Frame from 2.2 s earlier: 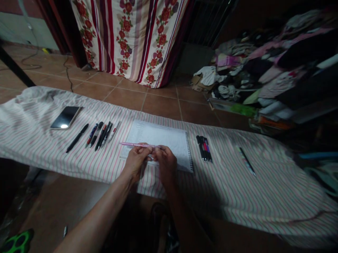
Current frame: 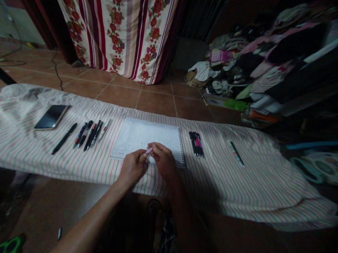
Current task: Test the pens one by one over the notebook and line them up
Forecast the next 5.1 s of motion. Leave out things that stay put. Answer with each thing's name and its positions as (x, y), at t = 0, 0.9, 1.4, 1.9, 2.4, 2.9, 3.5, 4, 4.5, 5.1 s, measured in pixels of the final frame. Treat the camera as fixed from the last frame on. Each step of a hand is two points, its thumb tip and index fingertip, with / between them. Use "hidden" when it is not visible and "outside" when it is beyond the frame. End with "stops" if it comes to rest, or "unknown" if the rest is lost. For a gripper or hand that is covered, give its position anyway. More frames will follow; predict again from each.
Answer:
pink pen: (147, 153) (146, 151) (143, 149) (145, 151) (143, 150) (138, 152) (144, 150) (142, 152) (150, 153) (165, 145)
left hand: (146, 153)/(150, 153) (141, 156)/(145, 150) (142, 151)/(146, 151) (142, 156)/(144, 155) (140, 154)/(142, 157) (136, 155)/(137, 158) (140, 154)/(142, 158) (139, 154)/(142, 156) (147, 155)/(149, 156) (139, 153)/(139, 147)
right hand: (153, 144)/(148, 145) (151, 144)/(150, 149) (148, 144)/(145, 144) (153, 141)/(153, 139) (148, 143)/(148, 141) (174, 138)/(171, 137) (150, 142)/(150, 145) (163, 143)/(162, 148) (154, 145)/(154, 147) (174, 138)/(172, 141)

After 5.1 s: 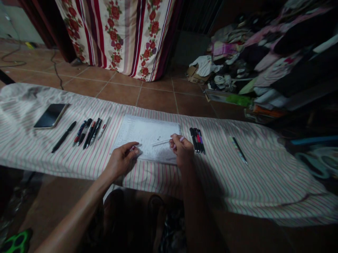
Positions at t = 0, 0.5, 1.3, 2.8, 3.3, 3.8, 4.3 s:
pink pen: (165, 142) (152, 144) (148, 146) (151, 145) (151, 144) (149, 145) (143, 145)
left hand: (138, 150)/(138, 145) (140, 152)/(142, 141) (142, 152)/(142, 150) (141, 150)/(141, 152) (143, 150)/(143, 152) (143, 150)/(143, 151) (143, 151)/(144, 145)
right hand: (173, 134)/(172, 138) (163, 134)/(162, 137) (154, 138)/(153, 141) (163, 134)/(162, 135) (162, 133)/(159, 133) (157, 136)/(155, 136) (147, 141)/(145, 140)

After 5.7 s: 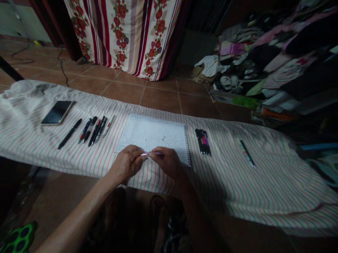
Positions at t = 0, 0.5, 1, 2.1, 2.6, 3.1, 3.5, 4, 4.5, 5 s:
pink pen: (147, 155) (149, 155) (146, 153) (148, 157) (148, 156) (147, 156) (144, 157) (141, 155) (140, 157) (140, 153)
left hand: (145, 156)/(145, 156) (144, 161)/(147, 153) (143, 156)/(144, 155) (145, 161)/(147, 154) (145, 160)/(145, 154) (145, 162)/(147, 156) (143, 161)/(145, 160) (138, 159)/(141, 160) (139, 160)/(142, 161) (138, 157)/(140, 158)
right hand: (148, 153)/(149, 157) (150, 151)/(153, 162) (150, 156)/(148, 152) (150, 152)/(151, 160) (150, 154)/(150, 155) (147, 151)/(149, 157) (150, 153)/(150, 156) (147, 155)/(146, 150) (145, 153)/(145, 150) (143, 149)/(143, 149)

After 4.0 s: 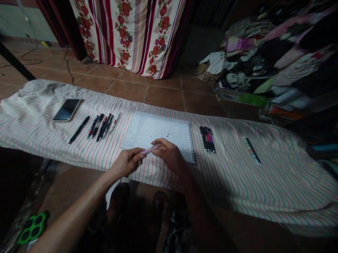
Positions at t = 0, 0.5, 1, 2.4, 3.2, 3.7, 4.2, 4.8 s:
pink pen: (147, 150) (146, 152) (146, 149) hidden (72, 134) stops
black pen with orange cap: (102, 129) (102, 129) (102, 129) (102, 129) (105, 127) (127, 136) (133, 137) (138, 135)
left hand: (144, 154)/(147, 156) (145, 155)/(148, 157) (145, 153)/(146, 154) (83, 126)/(82, 125) (102, 128)/(99, 132) (128, 138)/(127, 140) (135, 137)/(135, 140) (139, 138)/(134, 138)
right hand: (153, 150)/(151, 146) (151, 149)/(150, 146) (149, 145)/(149, 145) (157, 138)/(154, 141) (161, 138)/(159, 140) (156, 140)/(153, 142) (146, 144)/(144, 145) (136, 148)/(137, 146)

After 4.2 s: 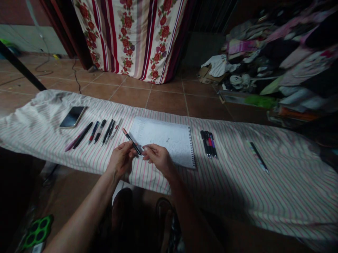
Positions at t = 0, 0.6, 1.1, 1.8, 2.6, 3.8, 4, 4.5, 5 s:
black pen with orange cap: (133, 142) (137, 139) (129, 128) (125, 135) stops
black and clear pen: (110, 131) (110, 131) (110, 131) (110, 131) (114, 129) (150, 143) (149, 145) (150, 145) (140, 137)
left hand: (134, 141)/(134, 145) (139, 143)/(134, 143) (129, 134)/(127, 132) (107, 135)/(107, 135) (111, 134)/(109, 135) (146, 149)/(145, 154) (148, 151)/(149, 154) (143, 151)/(147, 153) (140, 141)/(143, 144)
right hand: (145, 148)/(143, 150) (135, 153)/(137, 150) (150, 140)/(148, 143) (155, 150)/(153, 151) (155, 149)/(153, 151) (157, 135)/(154, 135) (156, 136)/(153, 137) (156, 136)/(153, 139) (156, 133)/(154, 132)

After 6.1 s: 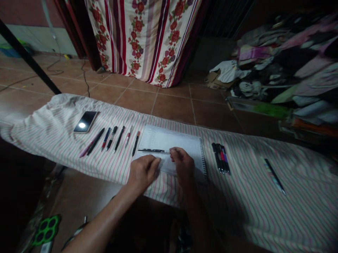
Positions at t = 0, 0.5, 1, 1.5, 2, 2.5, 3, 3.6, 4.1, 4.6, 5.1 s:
black and clear pen: (154, 150) (154, 155) (157, 156) (156, 155) (157, 157) (156, 157) (157, 159) (155, 160) (158, 159) (161, 159) (162, 159)
left hand: (160, 158)/(159, 166) (151, 159)/(154, 155) (152, 161)/(155, 158) (152, 160)/(155, 157) (153, 160)/(155, 158) (152, 161)/(154, 160) (153, 164)/(155, 160) (151, 162)/(151, 159) (154, 161)/(154, 160) stops
right hand: (171, 149)/(169, 151) (158, 153)/(157, 155) (160, 153)/(161, 160) (163, 150)/(159, 155) (162, 151)/(159, 152) (161, 154)/(161, 156) (165, 155)/(163, 157) (161, 154)/(160, 157) (164, 156)/(162, 154) (169, 155)/(167, 154) (174, 153)/(172, 150)

